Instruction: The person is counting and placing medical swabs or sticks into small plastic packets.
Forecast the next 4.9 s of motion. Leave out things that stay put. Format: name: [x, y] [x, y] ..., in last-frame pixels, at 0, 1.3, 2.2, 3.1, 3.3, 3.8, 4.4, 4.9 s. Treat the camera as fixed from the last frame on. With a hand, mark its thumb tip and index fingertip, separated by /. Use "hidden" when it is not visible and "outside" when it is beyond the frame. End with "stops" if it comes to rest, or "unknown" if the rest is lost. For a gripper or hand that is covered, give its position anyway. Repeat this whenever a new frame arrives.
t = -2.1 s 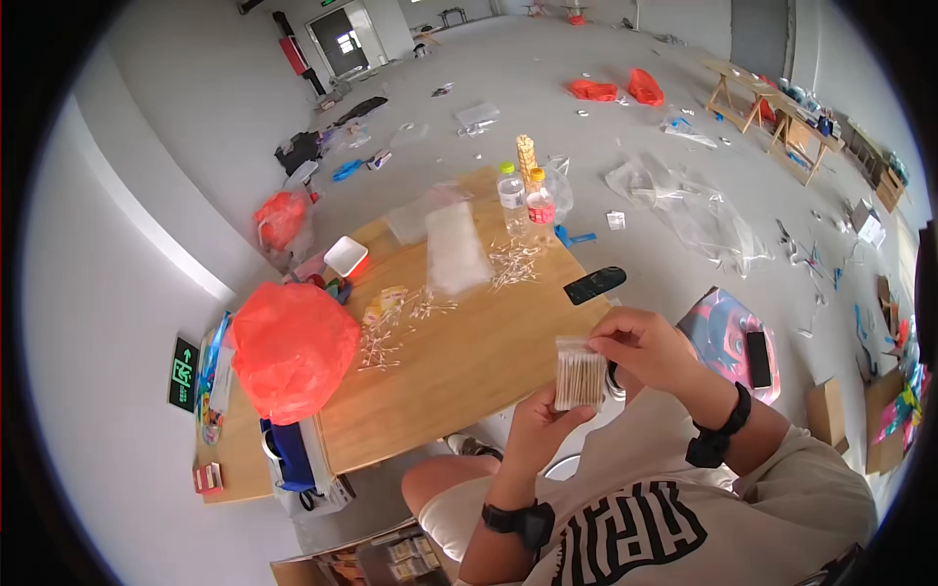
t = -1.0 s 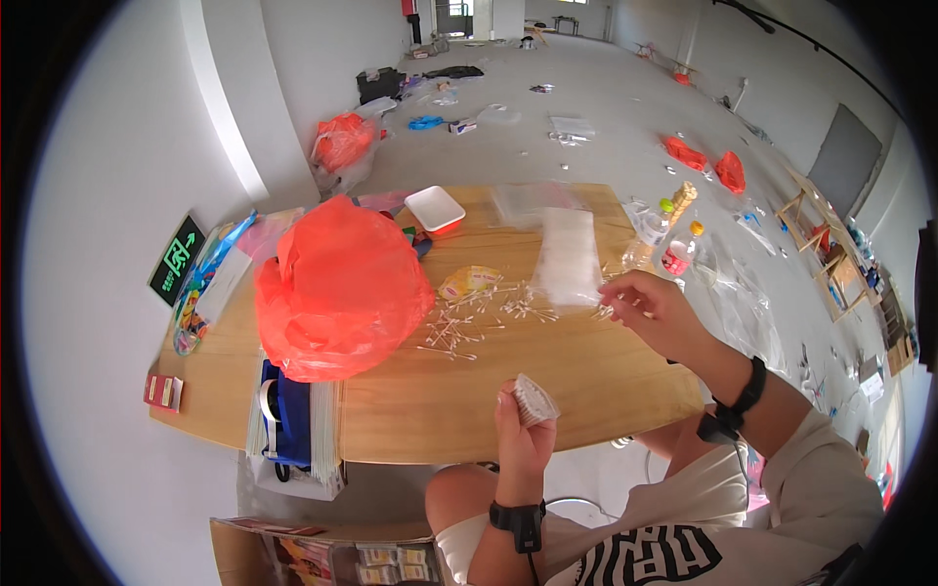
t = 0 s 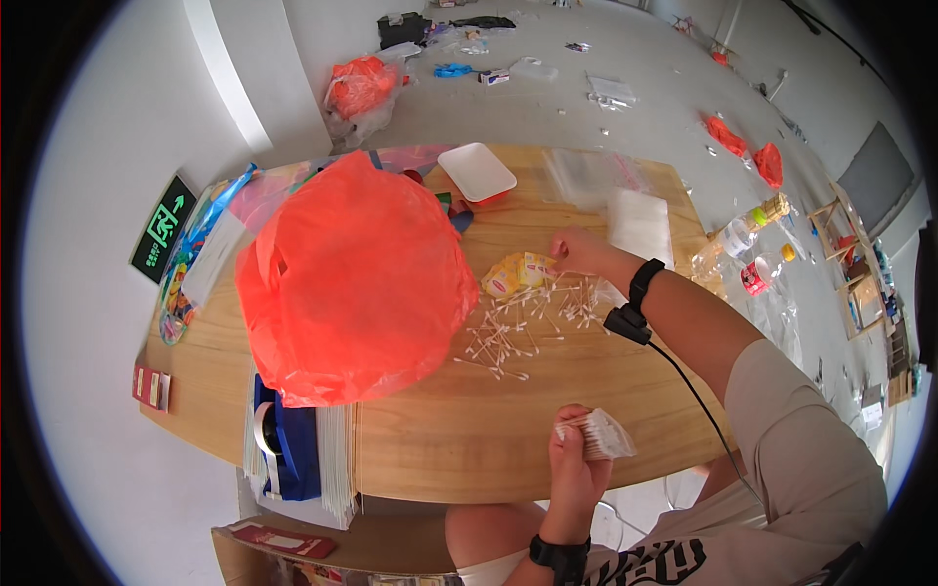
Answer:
clear packet of cotton swabs: [604, 435] [643, 437] [757, 496] [757, 519] [758, 519] [746, 519] stops
small yellow label card: [538, 267] [762, 442] [813, 519] [813, 501] [807, 506] [797, 514] [783, 518] [772, 514]
left hand: [559, 426]/[579, 411] [629, 441]/[622, 419] [754, 514]/[750, 510] [756, 526]/[754, 487] [759, 527]/[753, 486] [748, 520]/[746, 485] stops
right hand: [551, 275]/[556, 258] [763, 422]/[755, 408] [796, 525]/[819, 486] [807, 500]/[803, 500] [802, 504]/[796, 505] [793, 513]/[785, 514] [782, 515]/[772, 515] [777, 508]/[766, 504]

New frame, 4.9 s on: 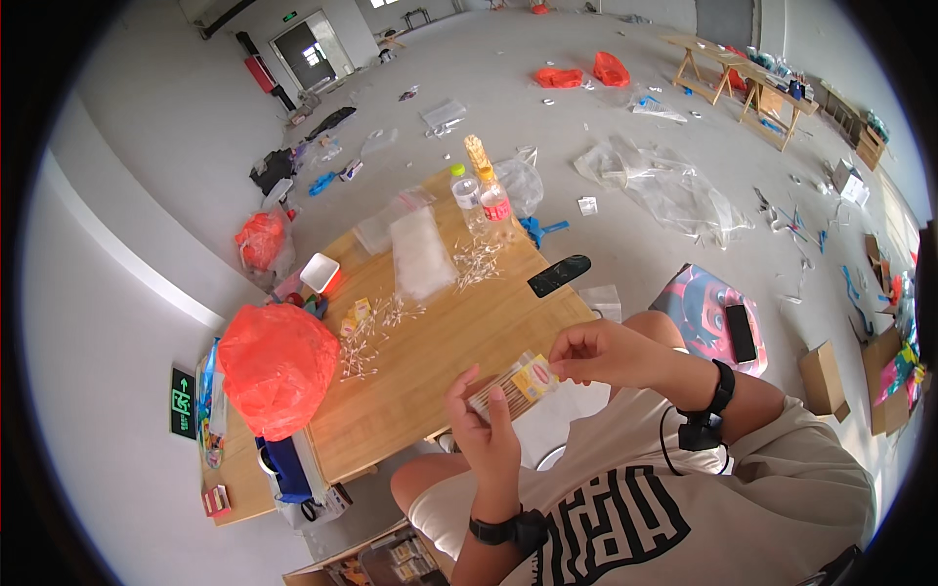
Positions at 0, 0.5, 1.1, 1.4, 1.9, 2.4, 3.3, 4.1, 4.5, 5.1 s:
clear packet of cotton swabs: [511, 388] [518, 390] [521, 392] [521, 392] [527, 395] [526, 392] [530, 392] [511, 384] [538, 390] [525, 390]
small yellow label card: [533, 378] [528, 387] [528, 390] [529, 390] [534, 393] [533, 393] [536, 390] [516, 386] [539, 393] [530, 395]
left hand: [496, 388]/[473, 370] [503, 389]/[490, 372] [515, 393]/[497, 373] [522, 392]/[501, 374] [484, 398]/[502, 373] [524, 395]/[504, 372] [517, 393]/[510, 369] [509, 389]/[484, 368] [531, 394]/[512, 373] [513, 390]/[511, 377]
right hand: [553, 370]/[552, 371] [553, 385]/[550, 382] [551, 389]/[552, 385] [550, 385]/[551, 380] [553, 388]/[559, 384] [547, 390]/[545, 361] [552, 392]/[530, 363] [542, 375]/[543, 364] [546, 362]/[544, 351] [544, 403]/[549, 390]

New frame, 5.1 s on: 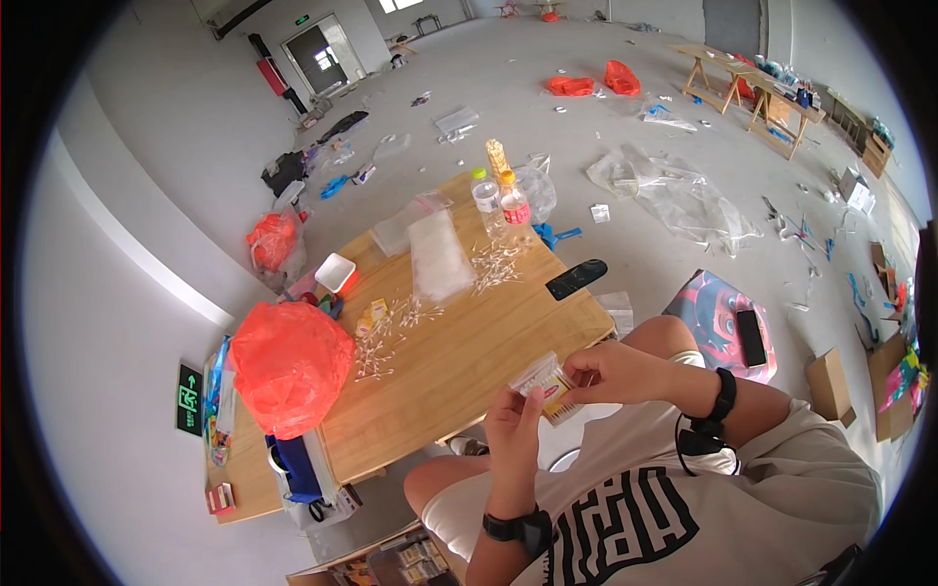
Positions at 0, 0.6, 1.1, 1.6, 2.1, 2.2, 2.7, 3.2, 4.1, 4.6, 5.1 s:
clear packet of cotton swabs: [547, 390] [561, 395] [567, 392] [567, 394] [566, 384] [565, 384] [579, 404] [533, 410] outside [468, 577] [469, 560]
small yellow label card: [551, 394] [562, 399] hidden hidden hidden hidden hidden [533, 414] outside [469, 577] [471, 560]
left hand: [535, 390]/[532, 377] [537, 392]/[535, 385] [545, 398]/[540, 392] [555, 391]/[549, 388] [550, 389]/[543, 387] [545, 392]/[538, 390] [567, 400]/[559, 395] [538, 411]/[524, 392] outside [466, 580]/[469, 578] [462, 565]/[465, 568]
right hand: [566, 402]/[570, 389] [568, 383]/[566, 369] [576, 379]/[578, 371] [577, 385]/[576, 376] [576, 375]/[576, 369] [578, 374]/[578, 366] [581, 393]/[581, 387] [556, 394]/[552, 382] outside [549, 343]/[565, 358] [612, 313]/[614, 322]

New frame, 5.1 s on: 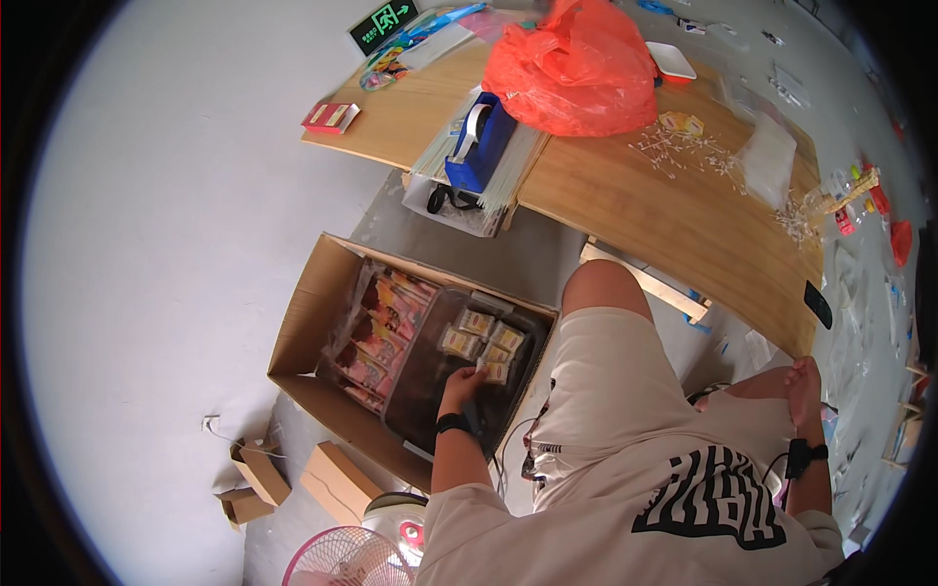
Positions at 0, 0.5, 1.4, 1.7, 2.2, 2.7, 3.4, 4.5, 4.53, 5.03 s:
left hand: [488, 369]/[481, 372] [480, 352]/[480, 361] [494, 359]/[495, 369] [495, 351]/[488, 365] [505, 349]/[486, 355] [462, 334]/[449, 348] [481, 332]/[451, 342] [473, 334]/[461, 322] [468, 331]/[457, 321] [414, 285]/[414, 277]

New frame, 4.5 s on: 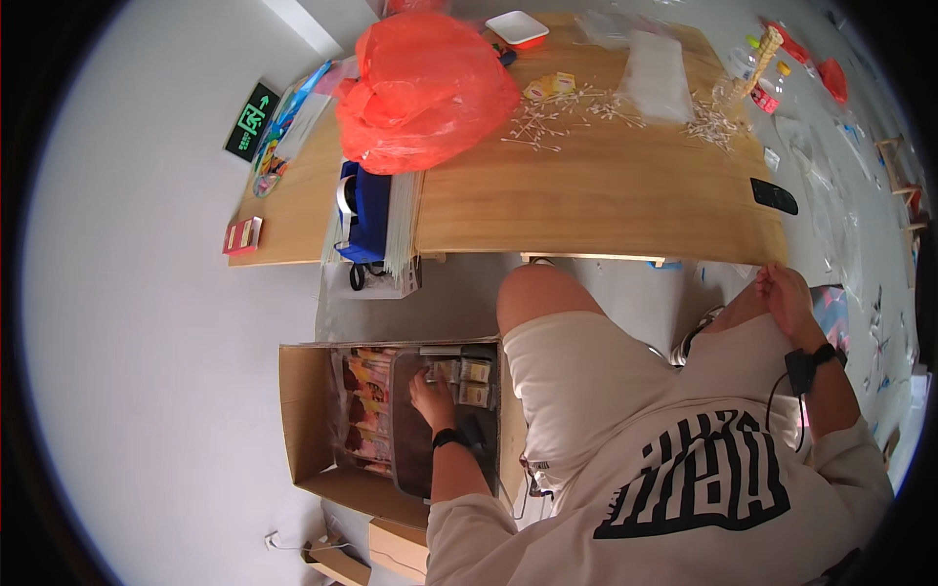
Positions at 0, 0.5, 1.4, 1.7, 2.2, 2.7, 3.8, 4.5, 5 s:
empty clear plastic packet: hidden hidden hidden hidden [610, 113] [720, 239] [714, 282] [723, 277] [744, 279]
left hand: [446, 373]/[433, 367] [367, 364]/[365, 356] [653, 191]/[647, 184] [623, 134]/[616, 134] [607, 127]/[600, 133] [704, 238]/[700, 243] [722, 288]/[728, 282] [738, 285]/[738, 295] [765, 335]/[763, 289]
right hand: [775, 264]/[769, 272] [769, 263]/[761, 274] [763, 268]/[755, 279] [772, 266]/[765, 273] [784, 263]/[778, 266] [761, 268]/[741, 265] [773, 312]/[774, 299] [759, 308]/[755, 295] [756, 305]/[752, 298]

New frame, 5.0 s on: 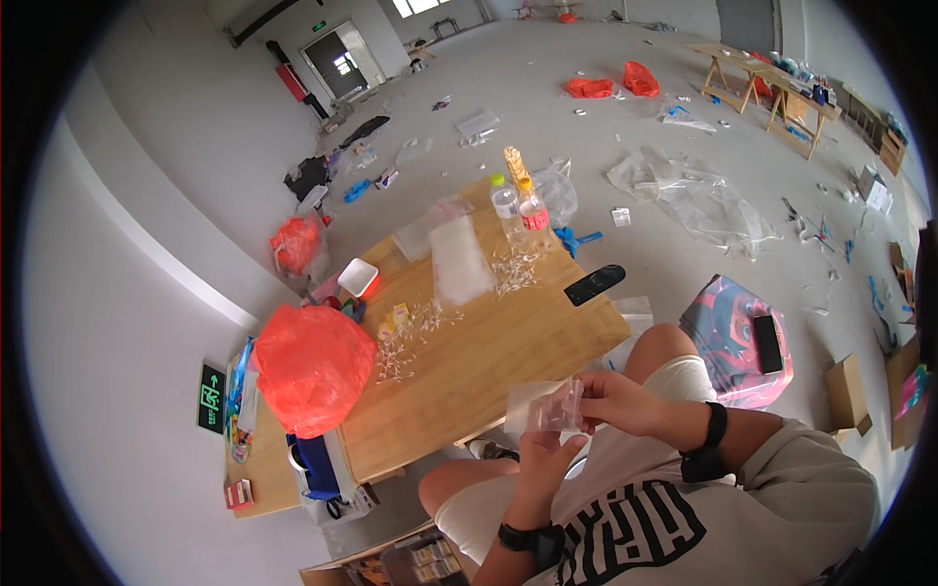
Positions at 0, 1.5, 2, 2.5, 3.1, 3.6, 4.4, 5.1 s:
empty clear plastic packet: [544, 406] [590, 374] [594, 376] [592, 410] stops
left hand: [584, 433]/[570, 398] [586, 406]/[580, 394] [576, 408]/[574, 404] [569, 410]/[570, 404] [593, 411]/[578, 410] [588, 407]/[580, 402] [579, 405]/[566, 402] [577, 401]/[566, 399]
right hand: [570, 413]/[568, 409] [585, 390]/[588, 389] [586, 408]/[591, 403] [606, 435]/[590, 409] [607, 445]/[587, 398] [599, 443]/[585, 397] [597, 436]/[584, 401] [597, 433]/[583, 390]

